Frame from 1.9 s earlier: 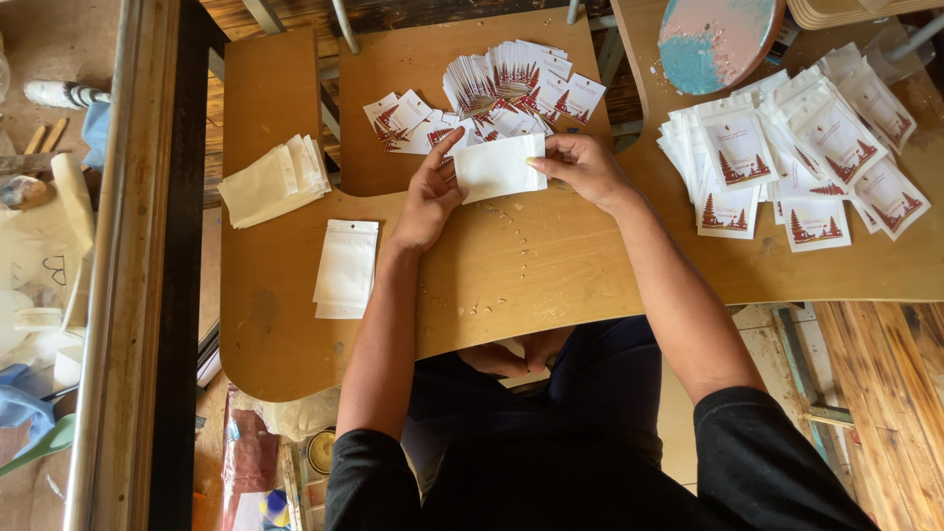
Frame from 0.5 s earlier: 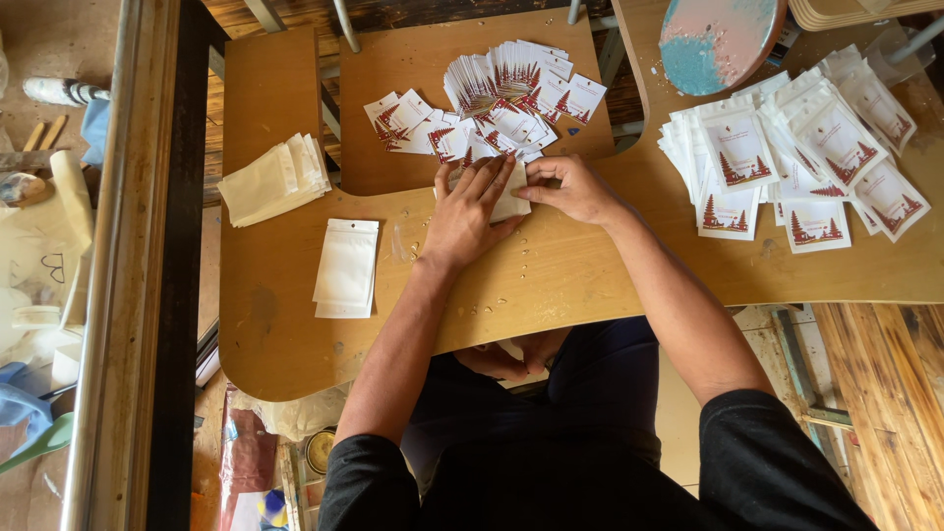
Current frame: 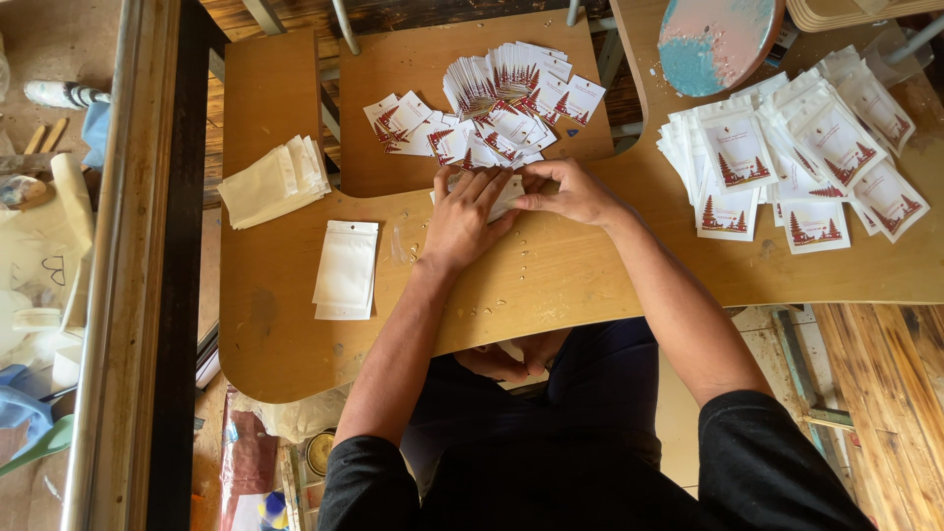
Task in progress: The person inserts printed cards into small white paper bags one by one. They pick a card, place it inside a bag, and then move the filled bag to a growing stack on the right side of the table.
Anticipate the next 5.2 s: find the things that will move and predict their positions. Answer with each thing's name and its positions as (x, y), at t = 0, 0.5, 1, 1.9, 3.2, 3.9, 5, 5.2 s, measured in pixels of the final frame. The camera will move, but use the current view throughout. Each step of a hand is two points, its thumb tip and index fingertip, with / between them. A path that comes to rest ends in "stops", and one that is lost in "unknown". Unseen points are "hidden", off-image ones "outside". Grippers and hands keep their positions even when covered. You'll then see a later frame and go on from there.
small white zip bag: (490, 195) (483, 194) (473, 183) (473, 184) (477, 189) stops
printed card with red trees: hidden (515, 131) (509, 120) (512, 124) (539, 175) (523, 192) (515, 178) (513, 181)
left hand: (513, 210)/(510, 172) (510, 209)/(502, 163) (502, 198)/(487, 150) (500, 199)/(486, 149) (502, 212)/(493, 156) (502, 215)/(499, 162) (503, 206)/(491, 151) (504, 210)/(492, 153)
right hand: (513, 207)/(509, 189) (530, 151)/(529, 134) (500, 136)/(520, 108) (509, 154)/(526, 116) (535, 196)/(537, 147) (526, 206)/(523, 176) (540, 173)/(547, 164) (535, 180)/(543, 175)

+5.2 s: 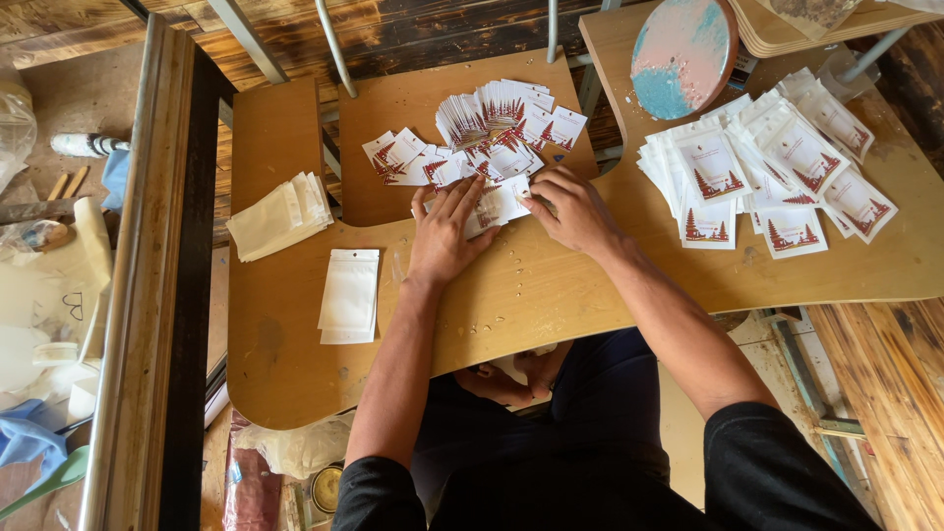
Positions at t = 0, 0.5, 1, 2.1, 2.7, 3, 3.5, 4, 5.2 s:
small white zip bag: (472, 215) (476, 218) (481, 224) (494, 230) (495, 230) (485, 217) (507, 219) (510, 237) (513, 240)
printed card with red trees: (503, 202) (492, 214) (493, 223) (496, 230) (495, 230) (484, 218) (506, 229) (511, 247) (514, 249)
left hand: (496, 230)/(482, 177) (503, 238)/(492, 183) (511, 243)/(512, 196) (526, 250)/(534, 215) (526, 248)/(531, 211) (516, 232)/(493, 176) (494, 219)/(479, 166) (502, 210)/(505, 203) (490, 215)/(498, 216)
right hand: (524, 201)/(531, 196) (514, 216)/(510, 212) (514, 223)/(522, 218) (520, 228)/(539, 225) (523, 228)/(534, 225) (526, 201)/(534, 224) (523, 192)/(535, 210) (518, 202)/(526, 222) (512, 201)/(517, 222)

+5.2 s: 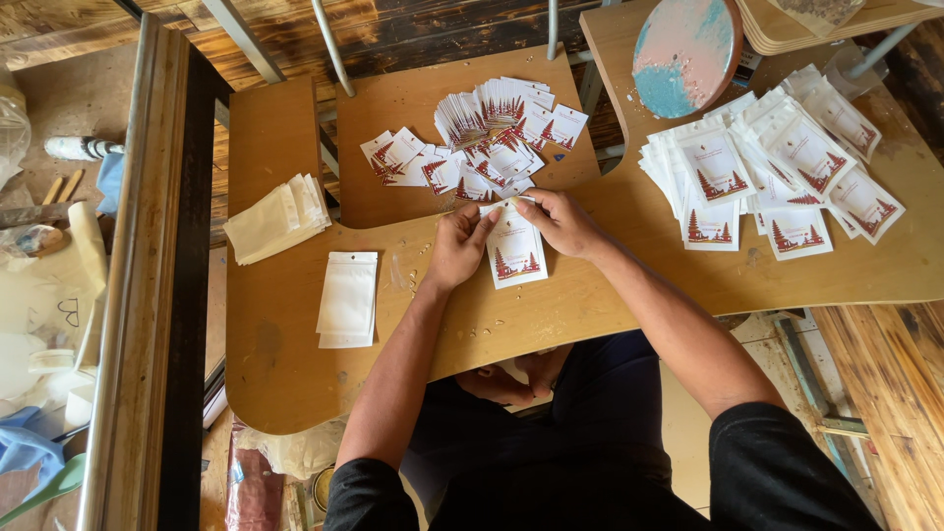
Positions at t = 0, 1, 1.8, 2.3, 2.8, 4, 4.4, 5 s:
small white zip bag: (513, 242) (495, 209) (494, 183) (586, 126) (735, 138) (732, 140) stops
printed card with red trees: (515, 251) (500, 219) (498, 192) (589, 137) (736, 150) (730, 150) stops
left hand: (490, 215)/(498, 217) (470, 204)/(470, 173) (468, 217)/(455, 167) (478, 219)/(474, 175) (481, 220)/(478, 180) (480, 218)/(476, 179) (465, 208)/(476, 188) (443, 209)/(453, 190)
right hand: (512, 202)/(517, 224) (513, 216)/(524, 231) (527, 209)/(524, 200) (623, 150)/(619, 130) (771, 161)/(770, 148) (717, 154)/(736, 150) (535, 199)/(542, 183) (508, 217)/(514, 203)

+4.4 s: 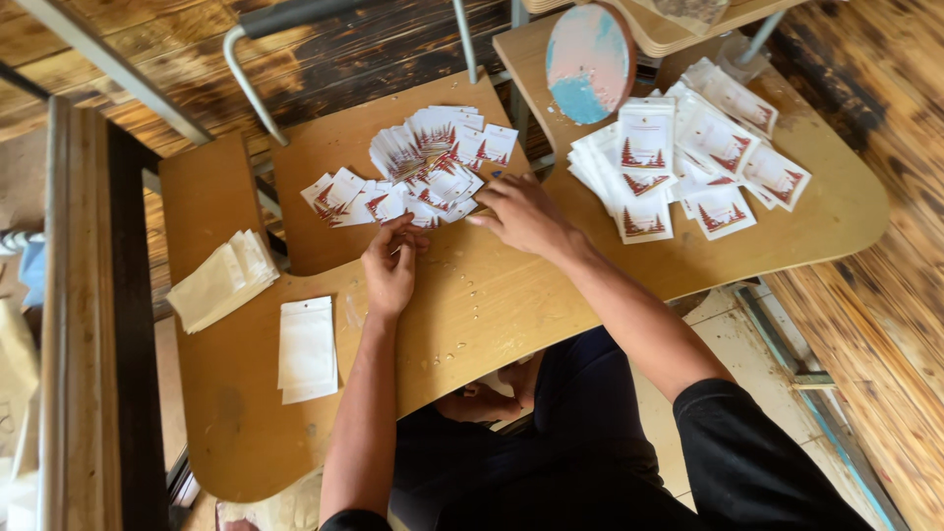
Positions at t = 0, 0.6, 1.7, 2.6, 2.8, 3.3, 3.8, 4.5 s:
small white zip bag: (307, 344) (307, 344) (296, 336) (371, 281) (405, 246) (454, 232) (450, 244) (436, 217)
left hand: (407, 238)/(414, 217) (385, 244)/(391, 224) (324, 328)/(263, 331) (352, 286)/(335, 271) (384, 250)/(372, 237) (436, 237)/(430, 215) (430, 252)/(429, 215) (415, 231)/(386, 201)
right hand: (473, 219)/(478, 202) (452, 240)/(456, 225) (452, 234)/(457, 221) (448, 238)/(451, 225) (454, 219)/(446, 205) (455, 210)/(448, 177) (459, 216)/(451, 198) (461, 209)/(467, 207)

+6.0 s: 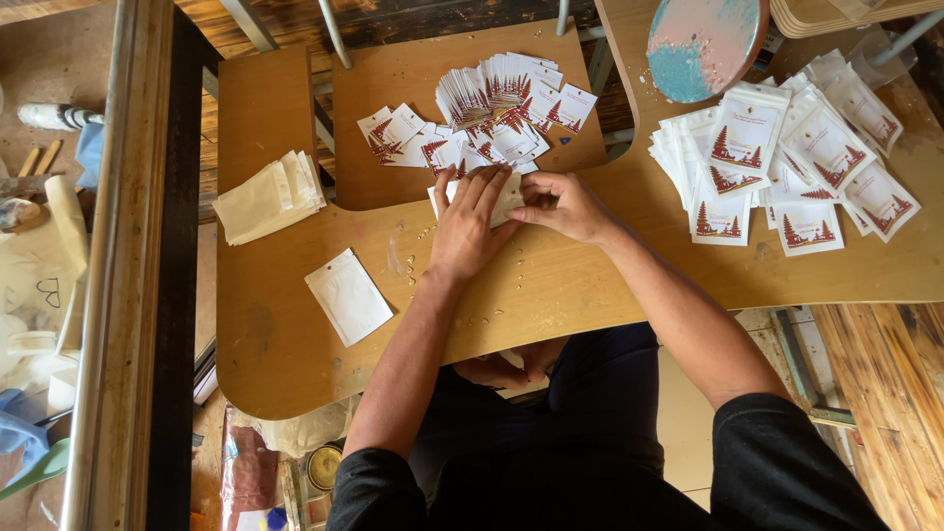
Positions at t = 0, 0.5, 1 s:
small white zip bag: (487, 199) (460, 195) (451, 189)
left hand: (519, 220)/(507, 170) (501, 205)/(477, 158) (492, 192)/(463, 151)
right hand: (507, 219)/(511, 202) (551, 156)/(546, 138) (574, 110)/(588, 93)

